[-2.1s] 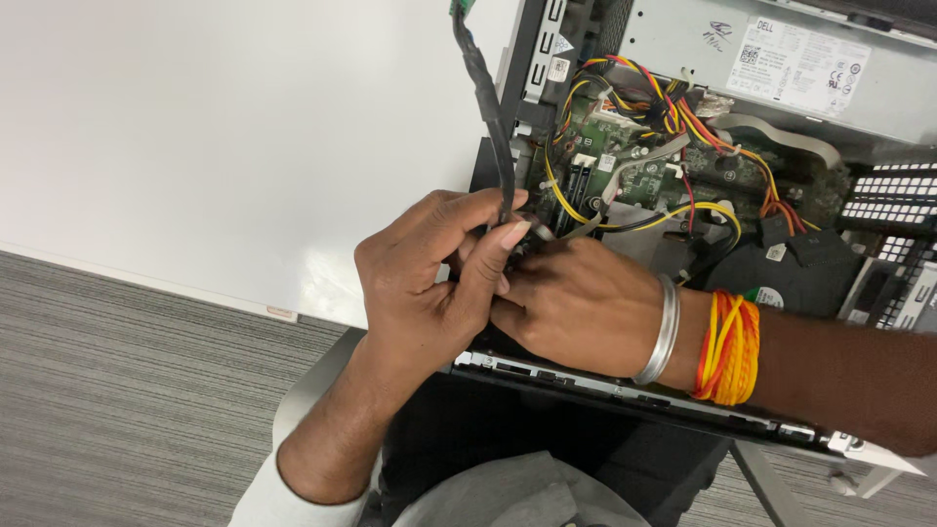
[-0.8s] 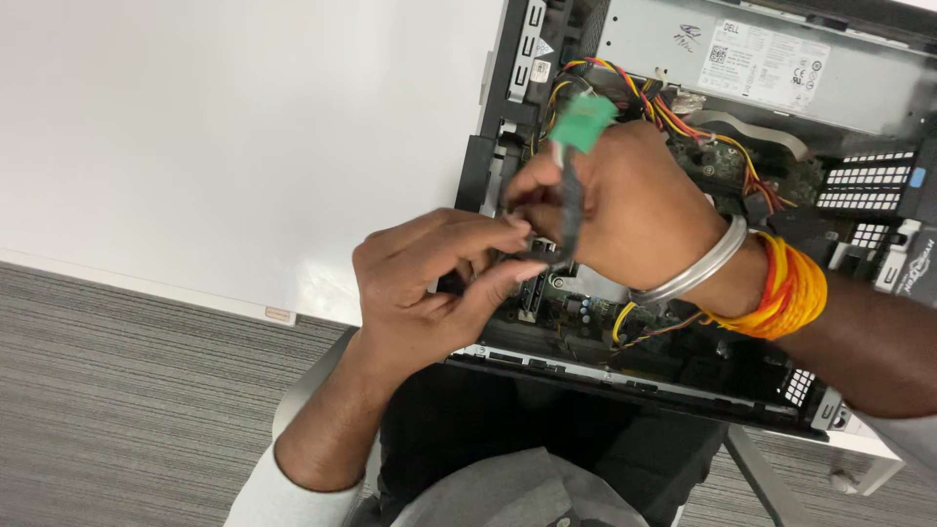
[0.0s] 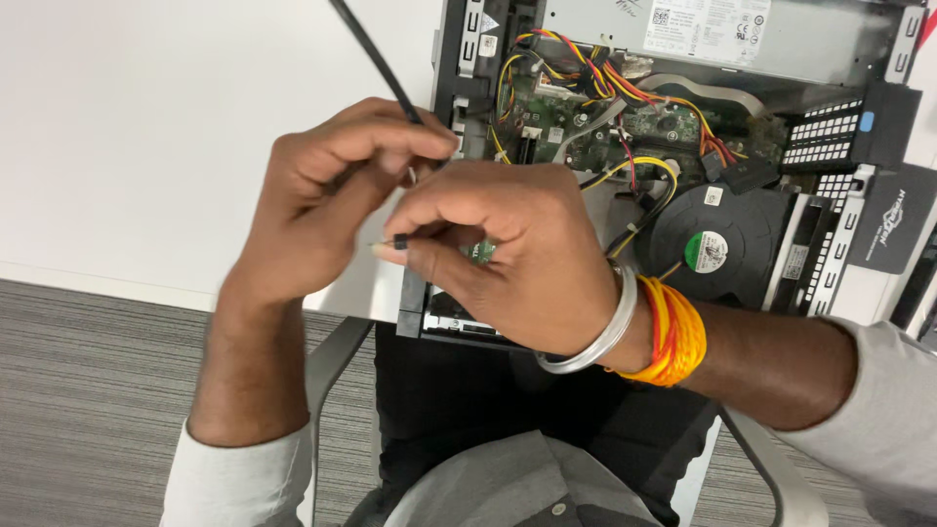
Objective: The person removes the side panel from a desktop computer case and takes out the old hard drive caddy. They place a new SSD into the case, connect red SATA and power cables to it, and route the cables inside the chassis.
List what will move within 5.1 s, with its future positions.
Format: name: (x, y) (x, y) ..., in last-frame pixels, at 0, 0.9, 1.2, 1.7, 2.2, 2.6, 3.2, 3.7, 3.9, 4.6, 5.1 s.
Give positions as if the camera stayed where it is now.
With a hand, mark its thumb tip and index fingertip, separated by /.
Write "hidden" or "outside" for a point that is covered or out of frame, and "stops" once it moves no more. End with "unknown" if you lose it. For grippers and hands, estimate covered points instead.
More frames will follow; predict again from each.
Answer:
black cable with green connector: (384, 70) (350, 157) (293, 234) (337, 252) (387, 248) (311, 235) stops
thin twisted multicolored wire with white clip: (375, 243) (348, 273) (319, 294) (297, 266) (388, 270) (418, 252) hidden hidden hidden hidden hidden
left hand: (407, 159)/(436, 141) (278, 233)/(293, 214) (205, 271)/(211, 248) (220, 249)/(119, 236) (373, 225)/(378, 206) (375, 233)/(413, 177) (450, 188)/(425, 147) (450, 183)/(421, 140) (453, 185)/(424, 142) (444, 180)/(414, 136) (440, 193)/(410, 150)
right hand: (392, 245)/(399, 228) (460, 249)/(438, 207) (429, 258)/(377, 216) (426, 269)/(383, 217) (595, 256)/(561, 239) (586, 282)/(562, 264) (627, 320)/(596, 291) (721, 293)/(685, 265) (627, 294)/(613, 275) (516, 270)/(537, 262) (523, 280)/(540, 275)

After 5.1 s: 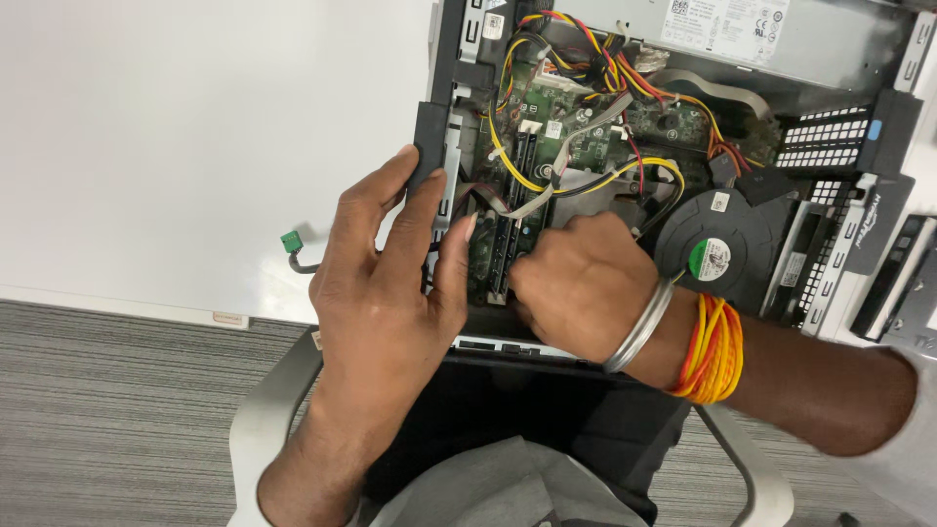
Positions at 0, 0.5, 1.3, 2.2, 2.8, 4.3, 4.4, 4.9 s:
left hand: (465, 224)/(437, 179) (468, 227)/(440, 183) (479, 232)/(458, 193) (475, 228)/(451, 185) (472, 221)/(448, 177) (467, 213)/(438, 167) (474, 214)/(452, 172) (529, 323)/(542, 309)
right hand: (535, 303)/(552, 298) (540, 312)/(551, 299) (568, 312)/(560, 299) (553, 328)/(558, 312) (558, 316)/(561, 297) (560, 325)/(569, 299) (564, 320)/(574, 295) (786, 361)/(765, 339)

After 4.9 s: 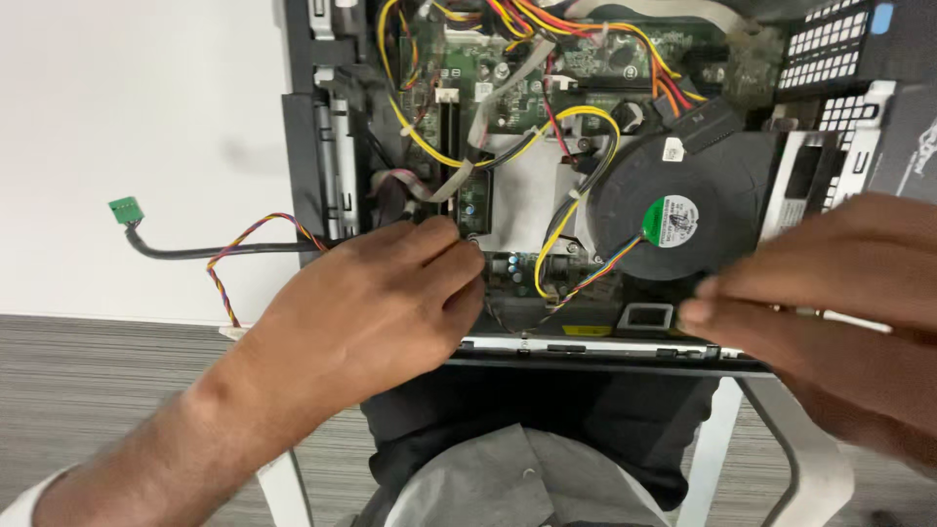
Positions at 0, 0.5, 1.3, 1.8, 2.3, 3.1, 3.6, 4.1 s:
thin twisted multicolored wire with white clip: (256, 225) (313, 110) (330, 100) (335, 108) (357, 139) hidden hidden hidden
multicolored fan cable: (586, 284) (586, 284) (586, 284) (586, 284) (586, 284) (535, 216) (706, 203) (773, 207)
left hand: (426, 317)/(440, 300) (430, 228)/(435, 226) (431, 235)/(430, 227) (427, 236)/(423, 229) (351, 269)/(338, 261) (363, 198)/(361, 190) unknown
right hand: (731, 339)/(686, 317) (765, 275)/(780, 263) (773, 243)/(787, 216) (779, 252)/(807, 213) (763, 249)/(810, 196) (579, 260)/(546, 228) (749, 155)/(804, 63) (837, 123)/outside

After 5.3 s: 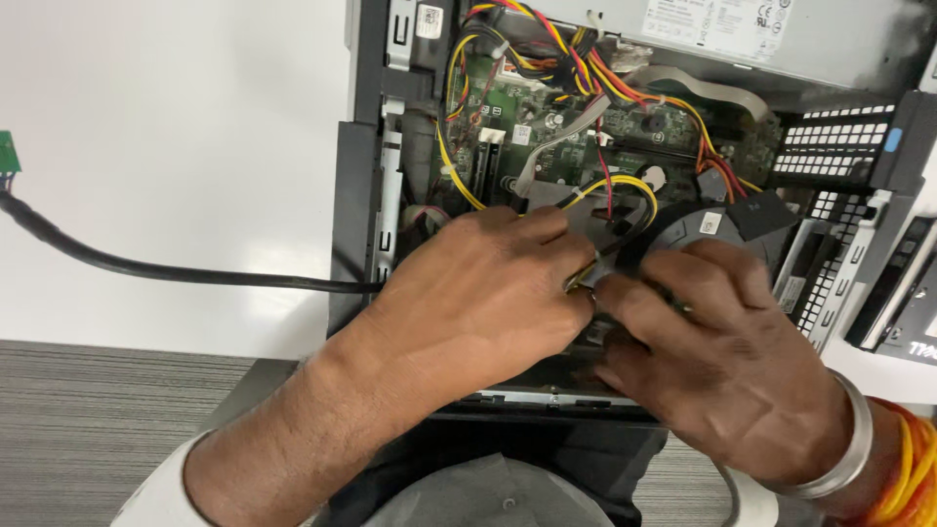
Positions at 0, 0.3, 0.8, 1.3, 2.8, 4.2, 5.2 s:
yellow and black power cable with white plug: (568, 201) (573, 196) (573, 196) (595, 187) (513, 186) (499, 187) (540, 163)
left hand: (548, 322)/(544, 312) (541, 315)/(533, 307) (529, 302)/(518, 300) (511, 307)/(507, 308) (560, 378)/(584, 368) (561, 334)/(545, 333) (496, 257)/(482, 253)
right hand: (618, 391)/(609, 353) (584, 355)/(568, 311) (568, 350)/(563, 329) (558, 336)/(539, 306) (817, 337)/(802, 277) (774, 312)/(881, 255) (542, 313)/(550, 307)

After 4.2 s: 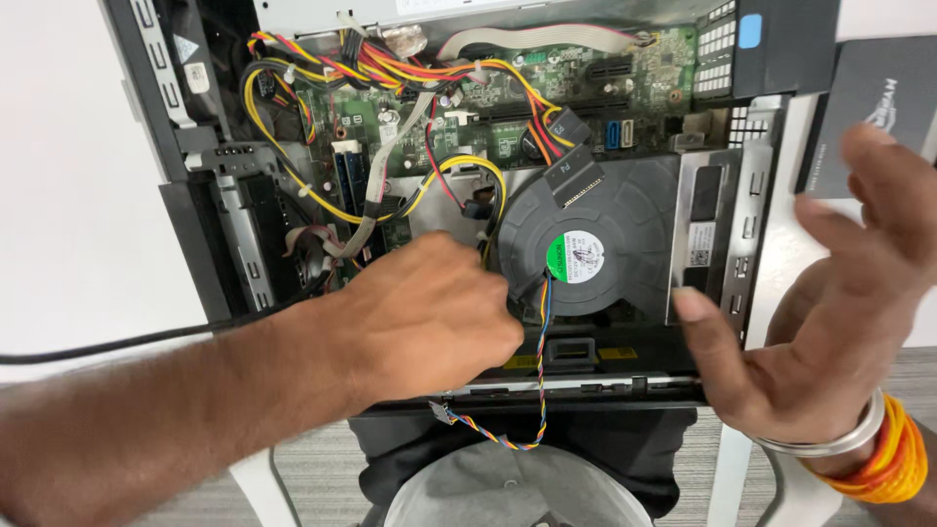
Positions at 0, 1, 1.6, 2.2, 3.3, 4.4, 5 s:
yellow and black power cable with white plug: (410, 205) (379, 186) (357, 196) (364, 200) (378, 187) (390, 177) (394, 159)
left hand: (472, 345)/(451, 347) (353, 293)/(346, 289) (348, 339)/(339, 330) (373, 342)/(375, 334) (378, 320)/(381, 310) (340, 294)/(357, 255) (336, 283)/(342, 230)
right hand: (686, 297)/(786, 215) (436, 330)/(440, 324) (415, 341)/(405, 309) (431, 338)/(422, 323) (438, 359)/(435, 342) (454, 335)/(453, 322) (491, 340)/(492, 326)

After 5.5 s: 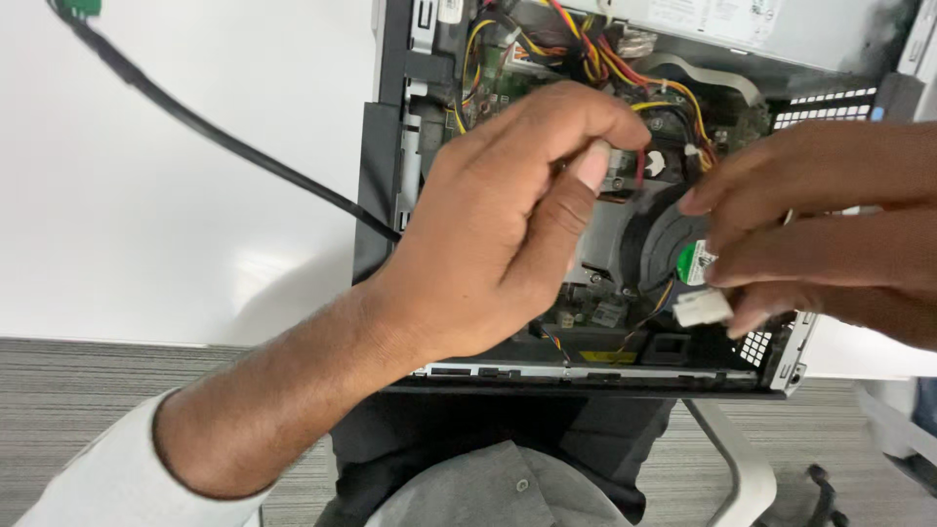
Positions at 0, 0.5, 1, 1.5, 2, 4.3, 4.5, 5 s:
yellow and black power cable with white plug: (666, 105) (787, 223) (646, 230) (541, 181) (577, 154) outside outside outside
gray ribbon cable: (526, 150) (526, 150) (526, 150) (526, 150) (532, 183) (563, 255) (593, 255) (597, 229)
left hand: (595, 163)/(619, 144) (466, 159)/(524, 144) (499, 176)/(491, 166) (509, 43)/(528, 31) (595, 11)/outside outside outside outside
right hand: (735, 326)/(711, 276) outside (920, 388)/(876, 366) (680, 379)/(676, 352) (615, 239)/(602, 187) (582, 292)/(603, 278) (634, 283)/(647, 271) (836, 161)/(849, 137)

